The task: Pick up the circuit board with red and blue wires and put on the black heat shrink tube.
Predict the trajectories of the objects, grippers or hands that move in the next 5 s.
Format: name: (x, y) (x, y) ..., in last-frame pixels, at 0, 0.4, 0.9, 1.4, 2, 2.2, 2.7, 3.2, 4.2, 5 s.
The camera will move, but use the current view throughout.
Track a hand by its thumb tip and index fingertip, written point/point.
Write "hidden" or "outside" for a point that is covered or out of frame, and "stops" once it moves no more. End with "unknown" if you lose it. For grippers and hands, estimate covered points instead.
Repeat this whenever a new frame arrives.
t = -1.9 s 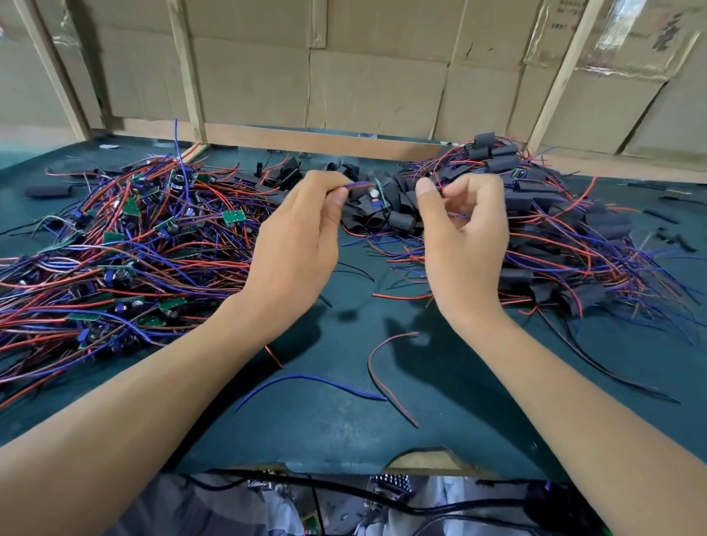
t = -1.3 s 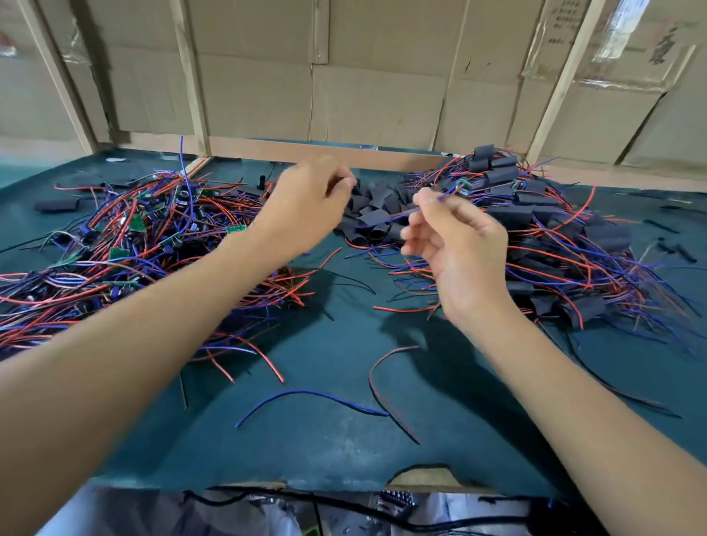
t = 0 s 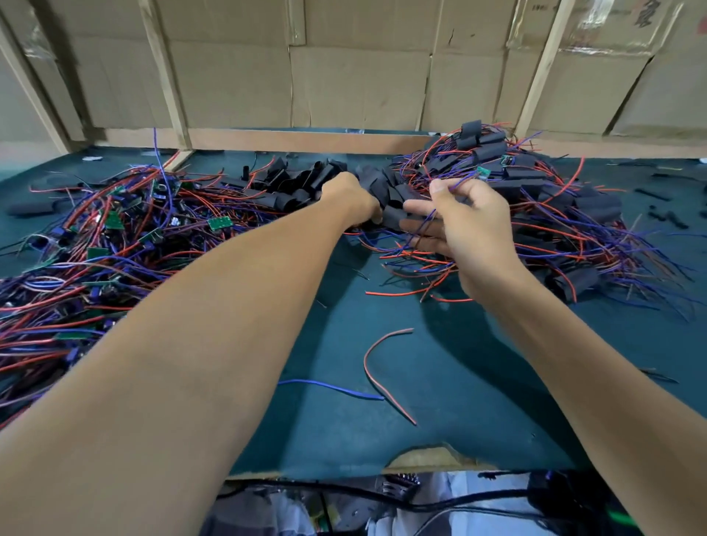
small green circuit board with wires: (483, 172) (438, 168) (466, 140) (464, 149) (463, 152) (472, 147) (446, 153) (439, 171) (383, 203) (382, 202)
black heat shrink tube: hidden (359, 217) (357, 233) (360, 239) (365, 236) (363, 233) (348, 229) (354, 225) (354, 212) (356, 210)
left hand: (386, 218)/(362, 210) (362, 235)/(356, 194) (362, 251)/(365, 216) (365, 255)/(374, 219) (368, 250)/(375, 217) (369, 248)/(374, 212) (356, 236)/(359, 212) (352, 229)/(356, 214) (358, 228)/(356, 179) (357, 222)/(360, 181)
right hand: (434, 185)/(434, 192) (406, 188)/(399, 201) (416, 183)/(418, 175) (423, 189)/(424, 181) (421, 192)/(423, 182) (427, 186)/(429, 175) (391, 202)/(391, 206) (375, 208)/(374, 205) (393, 189)/(390, 196) (394, 189)/(395, 200)

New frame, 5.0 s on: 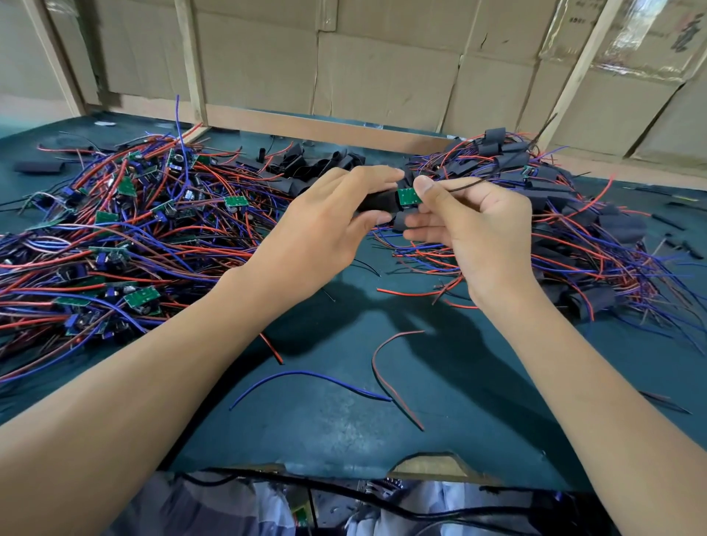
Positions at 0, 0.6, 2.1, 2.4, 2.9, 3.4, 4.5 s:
small green circuit board with wires: (408, 197) (404, 206) hidden (400, 199) (515, 178) hidden hidden
black heat shrink tube: (380, 202) (386, 209) hidden (392, 203) (531, 175) (551, 178) hidden
left hand: (381, 215)/(388, 173) (380, 226)/(394, 184) (369, 228)/(413, 175) (397, 225)/(409, 163) (327, 217)/(315, 194) (345, 246)/(348, 251) (398, 225)/(402, 227)
right hand: (422, 185)/(422, 197) (411, 191)/(416, 200) (382, 218)/(372, 211) (401, 203)/(405, 197) (554, 179)/(576, 163) (542, 167)/(641, 101) (417, 201)/(419, 209)

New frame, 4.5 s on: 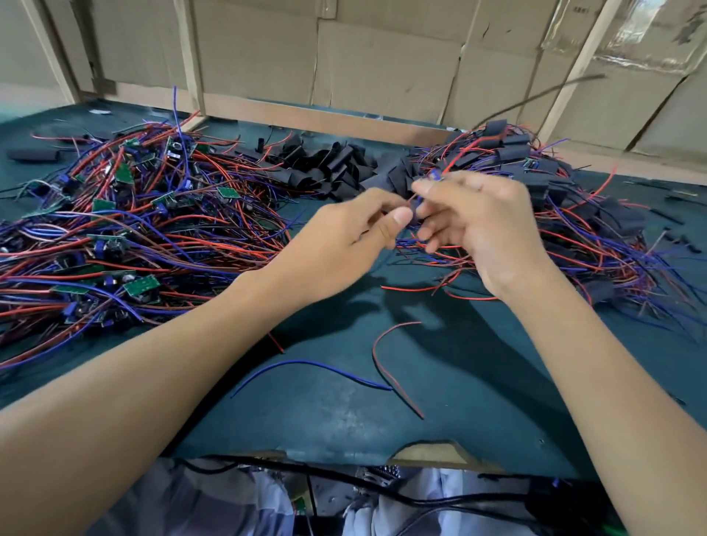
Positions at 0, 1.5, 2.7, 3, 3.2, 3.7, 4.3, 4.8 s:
small green circuit board with wires: (434, 177) (503, 191) (528, 179) (528, 180) (526, 177) (462, 172) (400, 188) (405, 186)
black heat shrink tube: hidden hidden (380, 214) (388, 222) (394, 213) (353, 174) (378, 194) (377, 195)
left hand: (399, 215)/(403, 218) (367, 210)/(345, 206) (372, 227)/(391, 190) (382, 235)/(401, 199) (391, 224)/(399, 196) (346, 175)/(352, 166) (378, 207)/(383, 173) (380, 210)/(383, 172)
right hand: (418, 192)/(420, 199) (425, 196)/(432, 200) (431, 190)/(456, 182) (433, 187)/(458, 177) (426, 190)/(450, 176) (435, 161)/(426, 183) (410, 197)/(405, 194) (409, 197)/(418, 184)

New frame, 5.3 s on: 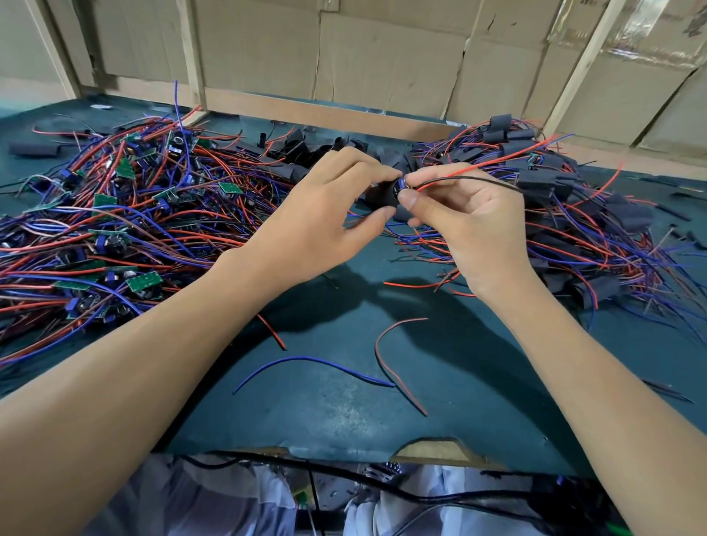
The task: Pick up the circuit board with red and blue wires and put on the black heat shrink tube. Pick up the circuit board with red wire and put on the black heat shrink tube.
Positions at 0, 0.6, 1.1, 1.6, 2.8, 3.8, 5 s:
small green circuit board with wires: (400, 187) (475, 143) hidden hidden hidden hidden hidden
black heat shrink tube: (382, 195) (475, 143) hidden hidden hidden hidden hidden
small green circuit board with wires: hidden hidden hidden hidden (528, 164) (439, 170) (535, 193)
left hand: (385, 207)/(388, 173) (360, 193)/(358, 164) (309, 227)/(306, 229) (300, 234)/(324, 236) (371, 230)/(373, 194) (384, 215)/(384, 209) (364, 213)/(349, 198)
right hand: (405, 197)/(411, 187) (480, 152)/(492, 154) unknown

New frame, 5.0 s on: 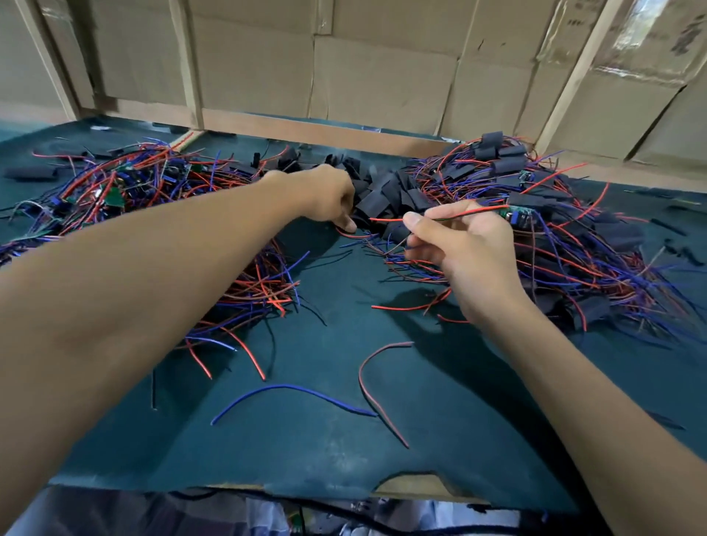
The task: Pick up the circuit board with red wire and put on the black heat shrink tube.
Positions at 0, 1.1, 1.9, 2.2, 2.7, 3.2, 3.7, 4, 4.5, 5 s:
small green circuit board with wires: (517, 217) (524, 228) (546, 242) (540, 246) (561, 227) (541, 227) (531, 234) (544, 238) (550, 246) (507, 246)
black heat shrink tube: hidden (366, 217) (365, 231) (380, 247) (408, 279) (395, 268) (375, 251) (372, 250) (371, 244) (362, 228)
left hand: (354, 232)/(339, 217) (373, 231)/(375, 185) (369, 248)/(370, 206) (382, 264)/(391, 221) (404, 294)/(416, 252) (391, 282)/(404, 245) (377, 268)/(387, 229) (374, 266)/(384, 227) (376, 259)/(379, 215) (357, 228)/(367, 222)
right hand: (409, 220)/(427, 220) (409, 215)/(404, 207) (404, 207)/(416, 226) (402, 210)/(420, 232) (438, 175)/(428, 224) (412, 189)/(432, 231) (398, 226)/(397, 228) (402, 217)/(403, 217) (408, 222)/(414, 215) (382, 226)/(391, 227)

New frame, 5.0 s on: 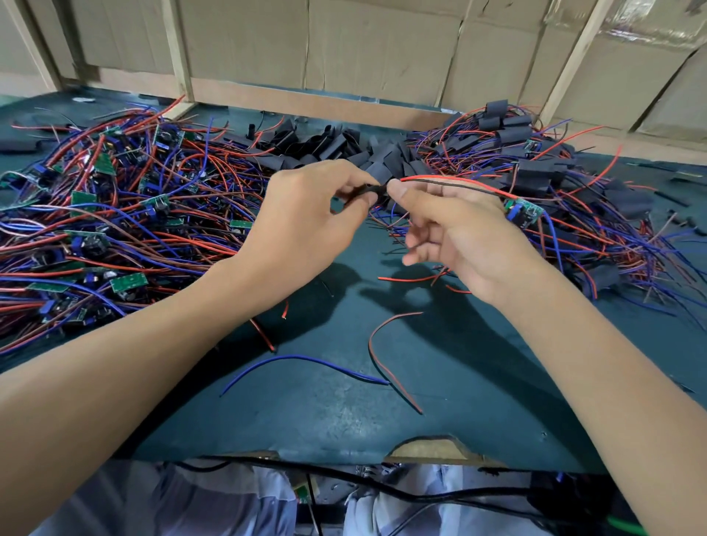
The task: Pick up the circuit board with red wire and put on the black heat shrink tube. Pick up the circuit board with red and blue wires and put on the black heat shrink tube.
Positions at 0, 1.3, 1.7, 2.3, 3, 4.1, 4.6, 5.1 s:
small green circuit board with wires: (523, 211) (397, 185) (397, 184) (403, 170) (397, 169) hidden hidden hidden
black heat shrink tube: (370, 195) (367, 196) (372, 192) (377, 182) (383, 182) hidden hidden hidden
small green circuit board with wires: (241, 224) (241, 224) (241, 224) (241, 224) (241, 224) hidden hidden (348, 174)
left hand: (364, 195)/(375, 188) (366, 207)/(372, 170) (366, 201)/(376, 164) (369, 190)/(375, 150) (389, 192)/(389, 144) (362, 181)/(374, 151) (382, 200)/(382, 140) (356, 179)/(337, 166)
right hand: (390, 192)/(399, 194) (387, 198)/(394, 198) (404, 185)/(397, 189) (410, 167)/(411, 175) (394, 174)/(396, 178) (453, 136)/(440, 188) (405, 178)/(395, 186) (467, 137)/(490, 148)

